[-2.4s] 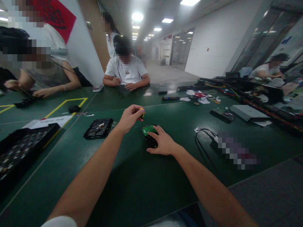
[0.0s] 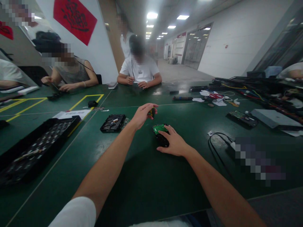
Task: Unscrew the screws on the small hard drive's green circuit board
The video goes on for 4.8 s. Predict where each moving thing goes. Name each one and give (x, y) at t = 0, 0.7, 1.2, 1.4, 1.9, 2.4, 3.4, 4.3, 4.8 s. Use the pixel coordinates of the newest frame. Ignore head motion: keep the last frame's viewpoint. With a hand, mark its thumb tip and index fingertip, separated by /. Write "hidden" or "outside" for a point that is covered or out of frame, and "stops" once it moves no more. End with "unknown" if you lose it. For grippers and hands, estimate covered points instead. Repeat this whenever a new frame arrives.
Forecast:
left hand: (154, 105)/(157, 107) (156, 107)/(159, 107) (160, 112)/(156, 109) (158, 108)/(159, 108) (160, 110)/(155, 111) (156, 106)/(158, 110) (159, 109)/(154, 109) (159, 108)/(156, 109) (155, 106)/(158, 108)

